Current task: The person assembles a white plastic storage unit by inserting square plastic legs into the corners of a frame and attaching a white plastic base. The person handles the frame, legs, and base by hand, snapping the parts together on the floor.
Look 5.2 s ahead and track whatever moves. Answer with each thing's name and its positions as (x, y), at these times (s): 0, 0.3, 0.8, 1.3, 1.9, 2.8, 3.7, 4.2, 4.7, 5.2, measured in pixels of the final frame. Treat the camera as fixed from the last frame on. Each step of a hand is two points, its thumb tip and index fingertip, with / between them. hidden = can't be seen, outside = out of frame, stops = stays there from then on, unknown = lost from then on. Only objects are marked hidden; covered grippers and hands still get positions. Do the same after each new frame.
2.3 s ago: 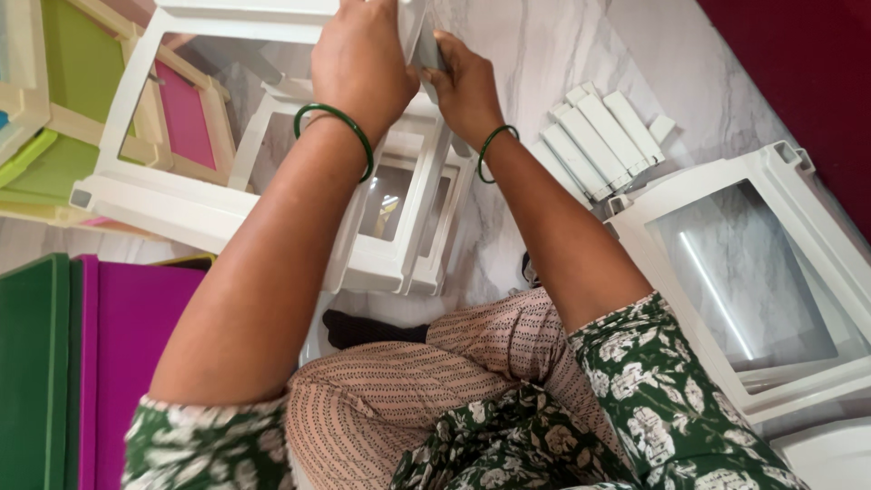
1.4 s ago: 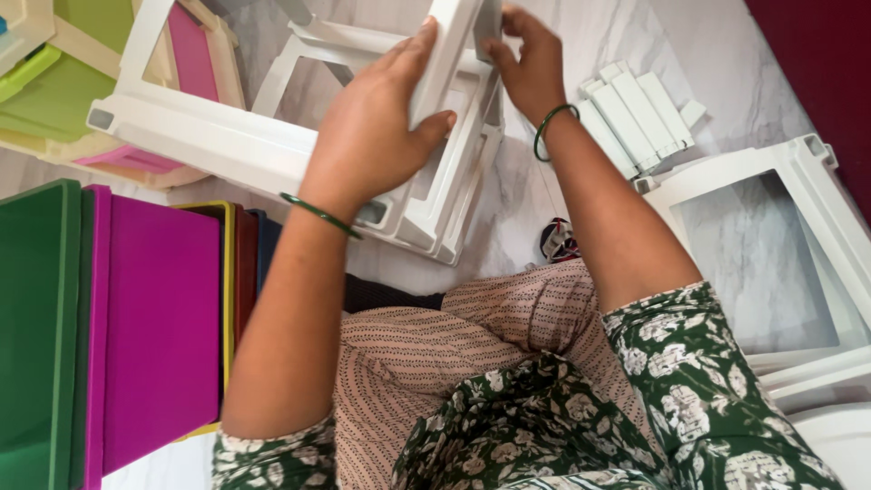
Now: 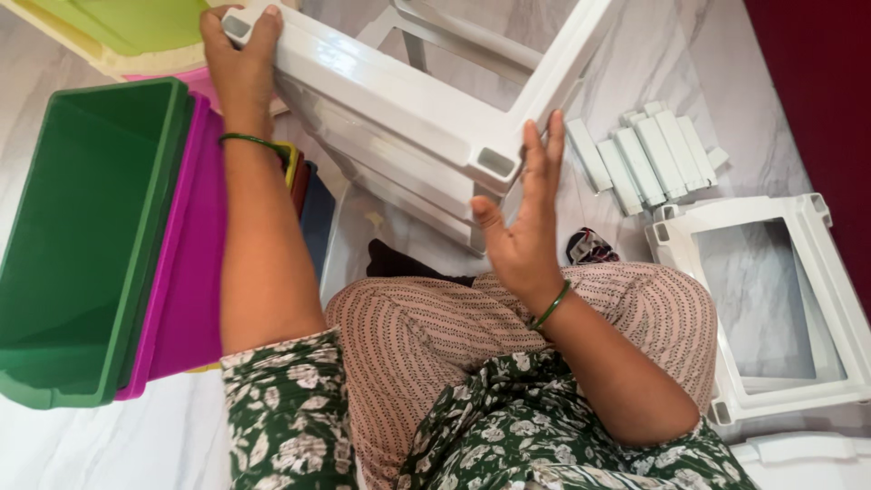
white plastic storage unit frame: (429, 95) (424, 93) (444, 93) (439, 84) (428, 89) (434, 64) (443, 81) stops
square white plastic leg: (588, 154) (588, 154) (588, 154) (588, 154) (588, 154) (588, 154) (588, 154) (585, 158) (582, 169) (619, 145)
left hand: (268, 16)/(235, 10) (264, 43)/(249, 45) (346, 128)/(293, 123) (445, 190)/(386, 175) (356, 171)/(354, 176) (348, 93)/(283, 67) (605, 215)/(601, 201) (592, 179)/(581, 173) (581, 197)/(572, 193) (601, 203)/(588, 158)
right hand: (478, 194)/(536, 121) (556, 126)/(588, 73) (637, 6)/outside (519, 65)/(602, 12) (490, 214)/(554, 131) (572, 71)/(580, 5) (644, 175)/(644, 155) (610, 198)/(613, 170) (584, 198)/(586, 197) (606, 188)/(610, 167)

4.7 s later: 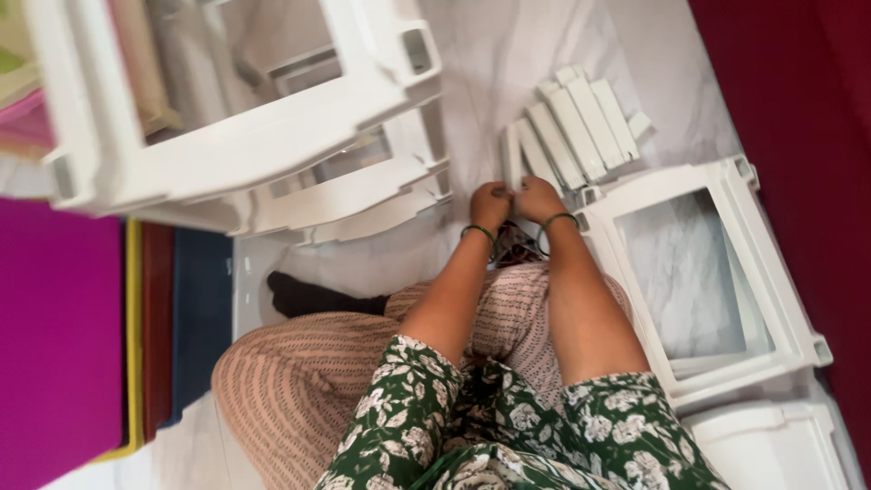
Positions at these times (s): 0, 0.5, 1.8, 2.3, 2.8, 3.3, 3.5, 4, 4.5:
square white plastic leg: (513, 158) (509, 160) (55, 92) outside outside outside outside outside outside
left hand: (514, 189)/(506, 185) (505, 219)/(485, 172) (111, 100)/(72, 43) (117, 121)/(47, 55) (122, 126)/(66, 61) (131, 117)/(77, 54) (111, 101)/(41, 47) (366, 213)/(356, 196) (514, 194)/(514, 191)
right hand: (515, 191)/(519, 189) (514, 198)/(517, 174) (47, 83)/(92, 51) (47, 114)/(19, 31) (66, 119)/(48, 48) (64, 110)/(47, 41) (36, 105)/(10, 7) (361, 197)/(355, 172) (523, 184)/(526, 177)

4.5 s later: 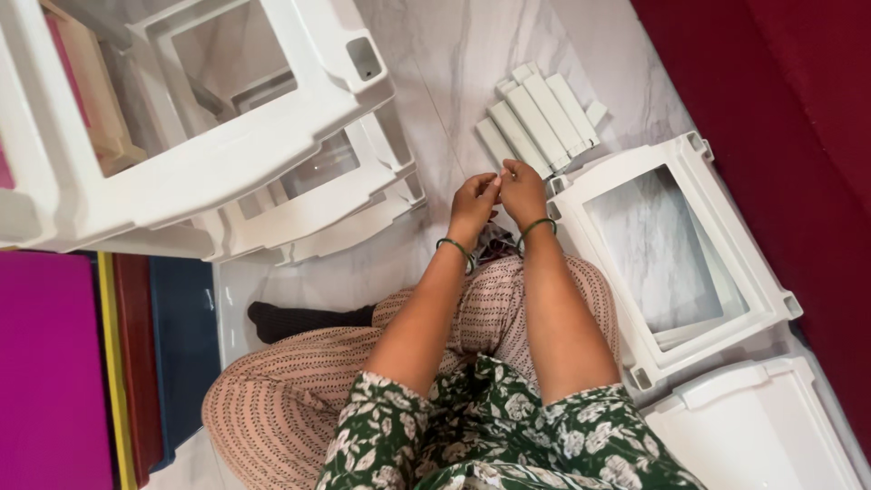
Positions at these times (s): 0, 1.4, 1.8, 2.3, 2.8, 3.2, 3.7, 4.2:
white plastic storage unit frame: (218, 129) (218, 129) (218, 129) (218, 129) (218, 129) (218, 129) (218, 129) (228, 76)
square white plastic leg: (498, 147) (504, 99) outside outside outside outside outside outside
left hand: (497, 180)/(497, 177) (491, 163)/(488, 153) (411, 11)/outside outside (406, 4)/outside outside outside (382, 106)/(323, 59)
right hand: (504, 169)/(506, 162) (496, 141)/(510, 125) (423, 7)/outside outside (398, 3)/outside outside (383, 20)/outside (414, 77)/(411, 31)

